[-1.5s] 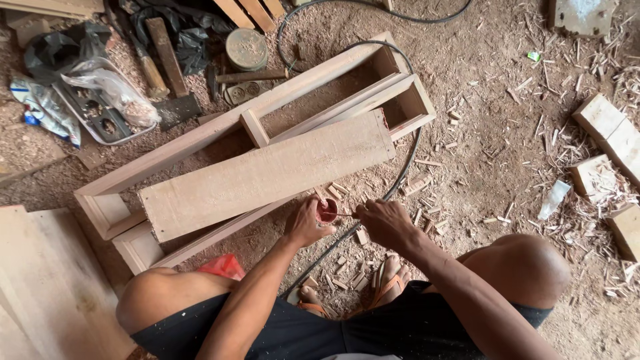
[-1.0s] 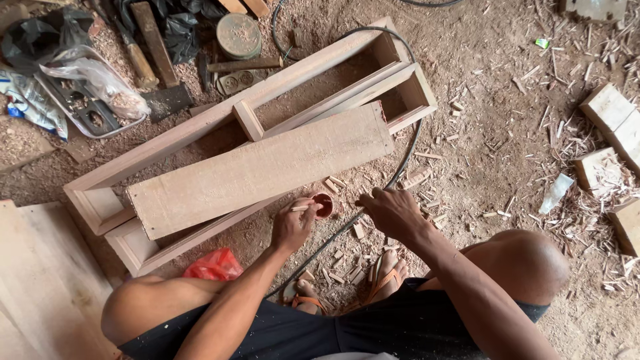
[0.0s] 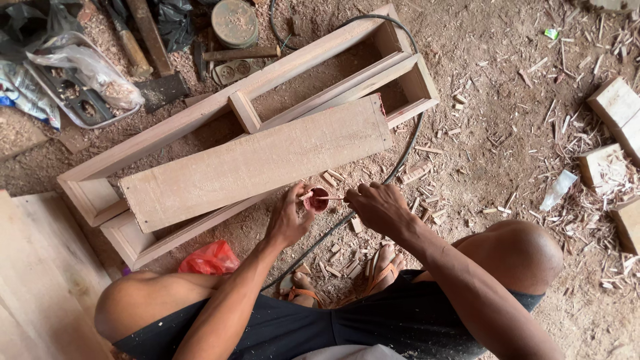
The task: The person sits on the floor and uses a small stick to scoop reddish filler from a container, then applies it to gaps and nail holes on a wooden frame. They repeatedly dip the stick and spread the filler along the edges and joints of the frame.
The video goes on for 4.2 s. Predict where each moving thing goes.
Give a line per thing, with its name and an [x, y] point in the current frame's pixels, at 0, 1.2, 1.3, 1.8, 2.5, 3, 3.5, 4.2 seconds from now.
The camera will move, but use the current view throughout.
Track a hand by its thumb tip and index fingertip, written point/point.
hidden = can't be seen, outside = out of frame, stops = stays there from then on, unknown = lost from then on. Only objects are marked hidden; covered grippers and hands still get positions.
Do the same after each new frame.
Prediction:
narrow wooden box frame: [256, 162] [256, 162] [256, 162] [256, 162] [256, 162] [277, 175] [291, 173] [290, 171]
putty knife with dark handle: [344, 199] [335, 232] [335, 234] [344, 238] [507, 167] [524, 125] [555, 110] [551, 124]
small wooden stick: [305, 196] hidden hidden hidden [348, 207] stops
left hand: [316, 207]/[302, 180] [323, 243]/[319, 216] [323, 246]/[319, 216] [328, 247]/[320, 207] [344, 229]/[346, 210] [480, 97]/[465, 88] [514, 84]/[497, 78] [492, 91]/[474, 84]
right hand: [350, 200]/[356, 200] [344, 230]/[350, 239] [342, 234]/[352, 243] [347, 238]/[343, 239] [518, 177]/[499, 181] [531, 137]/[520, 116] [571, 120]/[555, 101] [561, 138]/[547, 119]

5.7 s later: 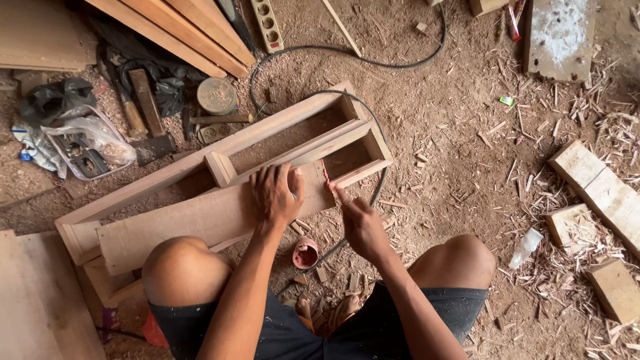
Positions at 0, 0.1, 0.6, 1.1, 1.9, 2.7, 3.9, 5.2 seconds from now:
narrow wooden box frame: [217, 218] [217, 218] [211, 219] [210, 217] [208, 218] [202, 220] [195, 226] [235, 230]
putty knife with dark handle: [340, 198] [339, 202] [330, 193] [330, 185] [321, 191] [313, 203] [295, 202] [409, 186]
left hand: [297, 173]/[288, 164] [297, 173]/[288, 164] [289, 173]/[281, 164] [287, 168]/[279, 160] [281, 169]/[274, 161] [268, 173]/[261, 165] [251, 185]/[247, 176] [357, 190]/[349, 187]
right hand: [346, 211]/[339, 192] [346, 213]/[338, 194] [331, 199]/[328, 180] [334, 181]/[331, 173] [318, 170]/[315, 163] [304, 173]/[300, 166] [298, 193]/[296, 194] [395, 180]/[377, 176]

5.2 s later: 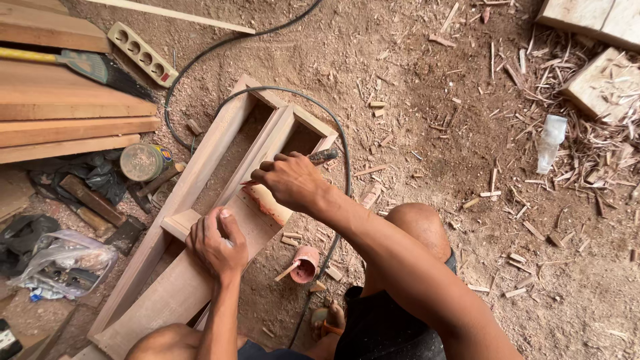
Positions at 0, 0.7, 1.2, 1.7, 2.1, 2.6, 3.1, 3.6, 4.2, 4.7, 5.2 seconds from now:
narrow wooden box frame: [190, 280] [189, 293] [187, 304] [180, 310] [151, 328] [115, 339] [136, 327] [135, 336] [142, 339] [136, 341] [138, 337]
putty knife with dark handle: [295, 167] [306, 188] [331, 223] [334, 225] [300, 225] [227, 235] [238, 256] [256, 310] [265, 289] [268, 261] [257, 283]
left hand: [225, 211]/[224, 208] [232, 224]/[229, 220] [230, 230]/[229, 228] [225, 233]/[224, 230] [203, 245]/[208, 241] [161, 262]/[169, 254] [175, 255]/[184, 249] [182, 259]/[185, 255] [197, 256]/[197, 250] [190, 257]/[191, 252] [193, 254]/[195, 247]
right hand: [268, 173]/[252, 177] [296, 197]/[266, 201] [323, 232]/[293, 230] [316, 226]/[290, 225] [279, 224]/[253, 217] [192, 237]/[201, 225] [221, 258]/[208, 250] [227, 302]/[218, 288] [238, 290]/[236, 269] [240, 258]/[223, 253] [219, 285]/[216, 267]

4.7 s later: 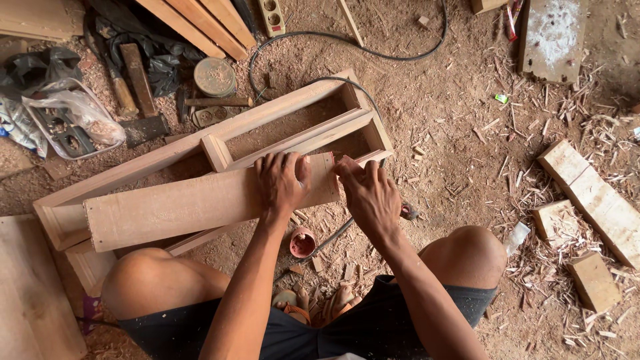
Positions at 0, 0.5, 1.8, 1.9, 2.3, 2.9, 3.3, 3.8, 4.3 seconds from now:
putty knife with dark handle: [375, 190] [379, 196] [365, 192] [362, 191] [372, 219] [360, 208] [361, 215] [369, 235] [362, 216]
right hand: [353, 178]/[338, 169] [348, 183]/[344, 172] [344, 176]/[330, 169] [348, 179]/[328, 170] [347, 209]/[338, 201] [340, 203]/[333, 191] [347, 216]/[334, 200] [343, 234]/[328, 226] [344, 198]/[330, 193]

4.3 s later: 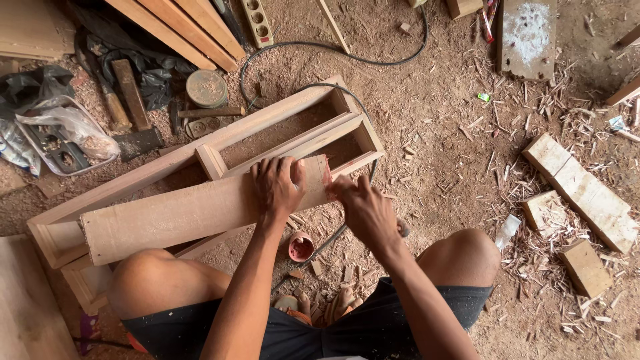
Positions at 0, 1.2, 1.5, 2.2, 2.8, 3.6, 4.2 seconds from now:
narrow wooden box frame: [208, 209] [257, 188] [261, 192] [258, 203] [258, 215] [244, 241] [233, 227]
putty knife with dark handle: [367, 207] [390, 155] [383, 165] [394, 201] [407, 213] [432, 214] [422, 205]
left hand: [300, 163]/[293, 162] [319, 154]/[312, 153] [320, 155]/[313, 153] [320, 163]/[313, 162] [322, 171]/[316, 169] [275, 243]/[244, 204] [265, 246]/[250, 236]
right hand: [348, 191]/[334, 187] [382, 154]/[351, 140] [377, 163]/[349, 146] [391, 201]/[363, 190] [388, 206]/[371, 204] [432, 199]/[423, 199] [420, 191]/[412, 194]

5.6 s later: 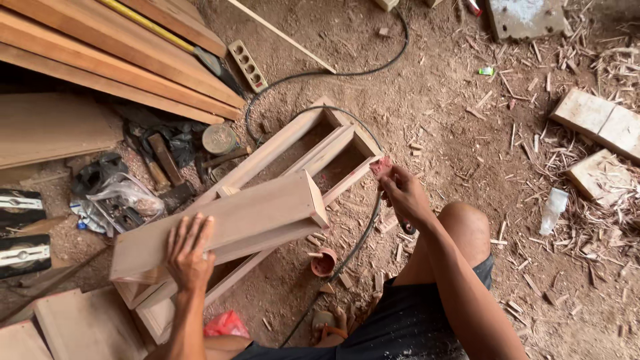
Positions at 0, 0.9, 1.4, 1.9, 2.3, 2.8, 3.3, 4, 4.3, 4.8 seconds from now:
narrow wooden box frame: [220, 238] [233, 242] [229, 240] [224, 239] [224, 241] [226, 241] [224, 242] [224, 243] stops
putty knife with dark handle: [392, 190] [355, 209] [338, 201] [335, 197] [331, 202] [338, 203] [332, 219] [342, 216] [339, 220] [336, 221]
left hand: [205, 244]/[209, 219] [291, 199]/[284, 191] [287, 191]/[285, 195] [283, 191]/[282, 197] [282, 193]/[282, 200] [284, 192]/[283, 199] [283, 193]/[283, 197] stops
right hand: [384, 178]/[379, 181] [350, 205]/[344, 192] [326, 196]/[326, 182] [329, 191]/[326, 186] [326, 204]/[324, 202] [332, 201]/[329, 201] [326, 220]/[321, 211] [338, 217]/[333, 214] [337, 219]/[334, 215] [332, 222]/[328, 212]

